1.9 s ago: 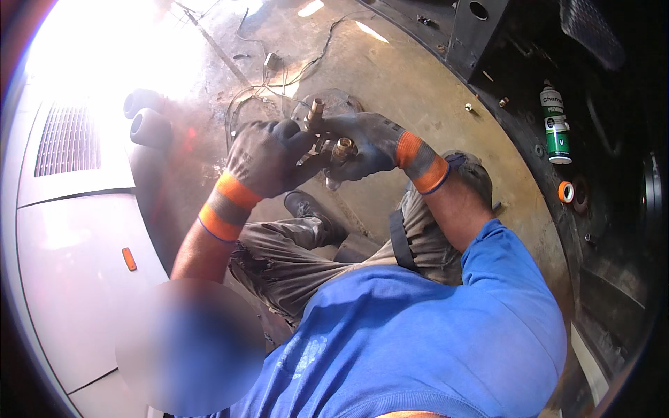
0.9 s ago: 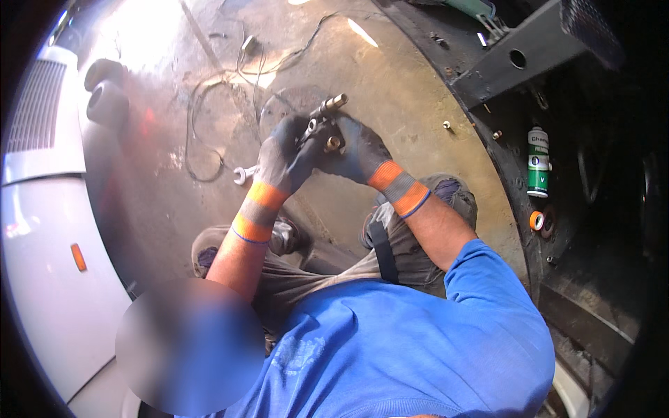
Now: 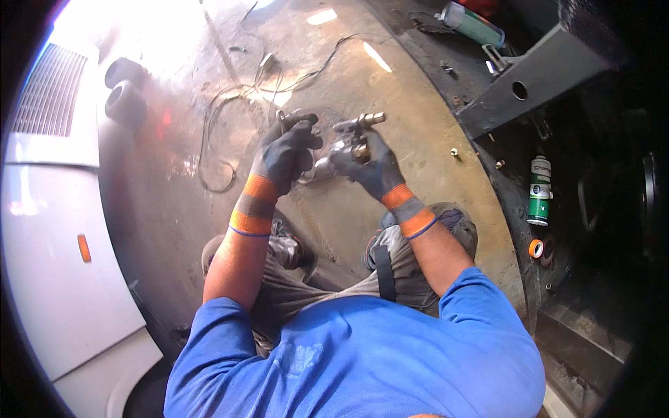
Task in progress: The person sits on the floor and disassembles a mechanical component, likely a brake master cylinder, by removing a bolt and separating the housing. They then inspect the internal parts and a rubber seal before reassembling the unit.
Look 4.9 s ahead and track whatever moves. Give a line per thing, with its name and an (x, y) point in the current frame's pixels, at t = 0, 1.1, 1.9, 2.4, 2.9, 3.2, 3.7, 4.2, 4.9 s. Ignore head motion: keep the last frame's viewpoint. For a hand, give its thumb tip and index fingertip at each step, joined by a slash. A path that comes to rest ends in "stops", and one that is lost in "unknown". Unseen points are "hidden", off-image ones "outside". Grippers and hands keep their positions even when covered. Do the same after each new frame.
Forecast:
square metal valve body with brass tee fitting: (353, 146) (363, 165) (338, 173) (340, 164) (354, 149) (358, 140) stops
metal valve cover with perforated centre: (345, 155) (348, 143) (315, 144) (298, 135) (296, 138) (299, 144) (304, 148) (312, 152) (312, 152)
round black rubber diaphragm disc: hidden hidden hidden (339, 158) (356, 144) (361, 135) (354, 133) (339, 140) (334, 145)
small steel ring spanner: (281, 119) (299, 166) (277, 147) (264, 136) hidden hidden hidden hidden hidden
thin black rubber O-ring: hidden hidden hidden (300, 135) (296, 138) (299, 144) (304, 147) (312, 151) (311, 152)
left hand: (304, 121)/(311, 118) (320, 163)/(312, 140) (316, 155)/(311, 140) (291, 159)/(296, 134) (268, 135)/(298, 132) (273, 139)/(303, 138) (294, 154)/(305, 144) (289, 140)/(324, 146) (288, 141)/(324, 149)
right hand: (334, 159)/(342, 137) (354, 140)/(343, 142) (355, 124)/(320, 137) (356, 127)/(326, 136) (371, 129)/(352, 115) (375, 120)/(361, 102) (373, 120)/(366, 100) (374, 122)/(359, 106) (376, 117)/(357, 104)

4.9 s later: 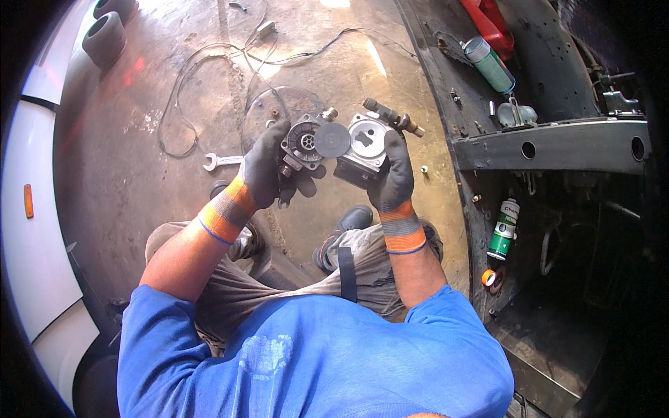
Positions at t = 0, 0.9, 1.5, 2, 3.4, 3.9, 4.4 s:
square metal valve body with brass tee fitting: (365, 144) (362, 145) (365, 144) (374, 151) (276, 259) (270, 269) (275, 258)
metal valve cover with perforated centre: (306, 142) (306, 145) (307, 147) (310, 158) (195, 277) (201, 280) (194, 281)
round black rubber diaphragm disc: (331, 140) (328, 145) (327, 147) (334, 157) (201, 280) (222, 287) (222, 287)
thin black rubber O-ring: (306, 141) (306, 145) (307, 147) (310, 157) (195, 277) (201, 280) (194, 281)
left hand: (284, 123)/(320, 141) (287, 126)/(321, 147) (285, 126)/(318, 150) (284, 138)/(321, 164) (169, 264)/(204, 268) (183, 280)/(200, 282) (184, 281)/(188, 275)
right hand: (395, 129)/(372, 106) (389, 129)/(366, 109) (391, 127)/(369, 108) (408, 135)/(377, 112) (297, 243)/(268, 233) (283, 252)/(258, 245) (289, 235)/(259, 237)

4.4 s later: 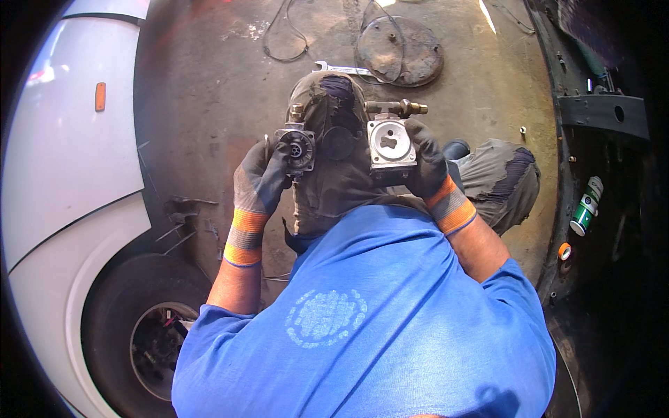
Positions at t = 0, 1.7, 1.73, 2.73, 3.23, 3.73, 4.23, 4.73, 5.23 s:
metal valve cover with perforated centre: (295, 150) (295, 142) (294, 142) (299, 140) (285, 147) (287, 141) (287, 149) (310, 184) (341, 178)
small steel ring spanner: (267, 141) (259, 137) (256, 137) (260, 130) (249, 154) (265, 130) (260, 130) (292, 153) (334, 142)
thin black rubber O-ring: (295, 150) (291, 145) (291, 145) (296, 140) (283, 148) (284, 148) (286, 149) (310, 186) (347, 169)
left hand: (285, 145)/(288, 145) (269, 151)/(279, 149) (268, 154)/(277, 151) (275, 143)/(284, 144) (264, 162)/(275, 162) (277, 132)/(270, 126) (273, 139)/(279, 137) (295, 173)/(301, 158) (330, 166)/(345, 143)

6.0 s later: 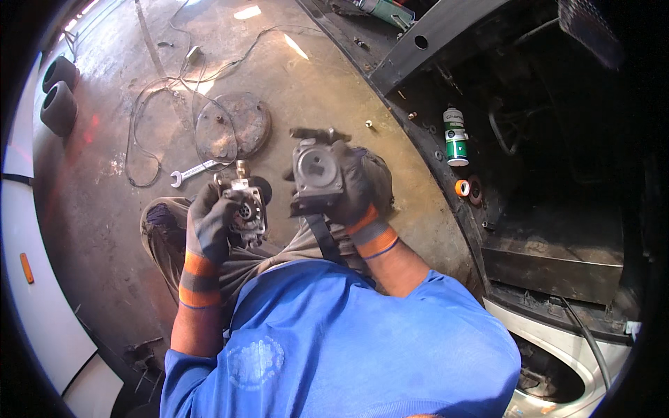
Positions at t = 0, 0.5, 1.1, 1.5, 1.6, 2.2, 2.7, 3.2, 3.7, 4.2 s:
square metal valve body with brass tee fitting: (317, 170) (352, 149) (431, 156) (424, 119) (424, 118) (427, 120) (425, 114) stops
metal valve cover with perforated centre: (246, 210) (224, 197) (216, 201) (216, 214) (219, 216) (222, 218) (239, 210) (282, 193) (295, 189) (303, 136)
round black rubber diaphragm disc: (260, 190) (260, 190) (260, 190) (260, 190) (260, 190) (260, 190) (264, 187) (267, 183) (271, 179) (250, 172)
small steel ring spanner: (218, 183) (197, 174) (194, 172) (192, 190) (194, 193) (196, 194) (207, 188) (253, 173) (239, 169) (214, 163)
thin black rubber O-ring: (245, 210) hidden hidden hidden hidden hidden hidden (281, 194) (310, 187) (309, 130)
left hand: (232, 197)/(241, 191) (209, 185)/(216, 174) (207, 187)/(215, 175) (206, 199)/(215, 190) (206, 201)/(215, 194) (209, 204)/(220, 195) (226, 198)/(235, 187) (270, 184)/(267, 183) (258, 174)/(259, 172) (233, 170)/(241, 167)
right hand: (343, 141)/(303, 144) (383, 128)/(349, 113) (454, 142)/(438, 137) (434, 100)/(425, 107) (432, 98)/(430, 104) (428, 98)/(441, 100) (436, 101)/(432, 97) (297, 183)/(277, 167) (312, 175)/(283, 168) (318, 120)/(295, 118)

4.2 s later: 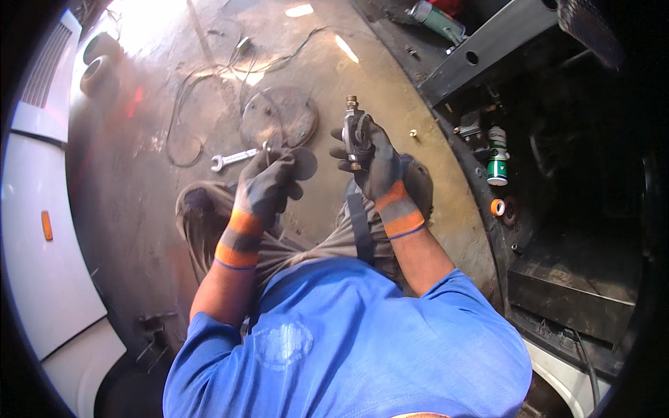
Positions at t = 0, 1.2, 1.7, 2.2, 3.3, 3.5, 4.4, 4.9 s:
metal valve cover with perforated centre: (354, 136) (417, 41) (412, 30) stops
round black rubber diaphragm disc: (302, 164) (253, 115) (251, 109) (273, 108) (265, 114) (269, 115) (265, 115) (271, 111)
small steel ring spanner: (267, 150) (241, 121) (235, 104) (257, 104) (254, 120) (256, 120) (257, 122) (273, 127)
thin black rubber O-ring: (362, 131) hidden hidden (297, 118) (287, 148) (293, 150) (293, 141) (295, 143)
left hand: (286, 159)/(293, 158) (246, 126)/(249, 126) (244, 109)/(250, 113) (270, 107)/(276, 112) (266, 123)/(273, 131) (268, 124)/(276, 132) (268, 133)/(280, 136) (274, 132)/(275, 112)
right hand: (372, 122)/(349, 117) (430, 29)/(425, 32) (379, 34)/(377, 28) (301, 101)/(292, 104) (289, 111)/(276, 128) (294, 114)/(280, 132) (288, 115)/(282, 128) (294, 108)/(286, 128)

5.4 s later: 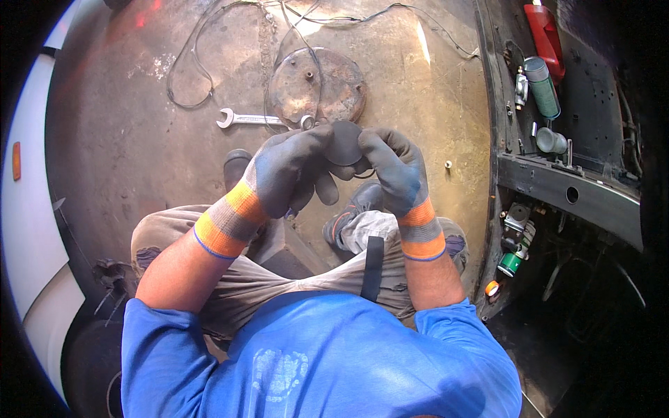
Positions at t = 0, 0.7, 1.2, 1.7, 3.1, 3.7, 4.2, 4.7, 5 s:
round black rubber diaphragm disc: (343, 143) (358, 140) (341, 156) (355, 150) (362, 141) (360, 140) (359, 139) (354, 139) (353, 139)
small steel ring spanner: (307, 123) (310, 123) (323, 129) (310, 121) (306, 119) (318, 127) stops
left hand: (322, 132)/(344, 152) (327, 142)/(344, 153) (339, 151)/(346, 154) (325, 148)/(341, 146) (326, 145)/(342, 129) (344, 151)/(345, 110) (349, 152)/(349, 114) (342, 145)/(345, 119) (342, 144)/(343, 117)
right hand: (365, 138)/(354, 141) (379, 133)/(368, 139) (359, 151)/(351, 157) (381, 139)/(364, 145) (386, 133)/(369, 141) (385, 134)/(366, 141) (384, 129)/(366, 140) (377, 134)/(362, 145) (375, 134)/(361, 145)

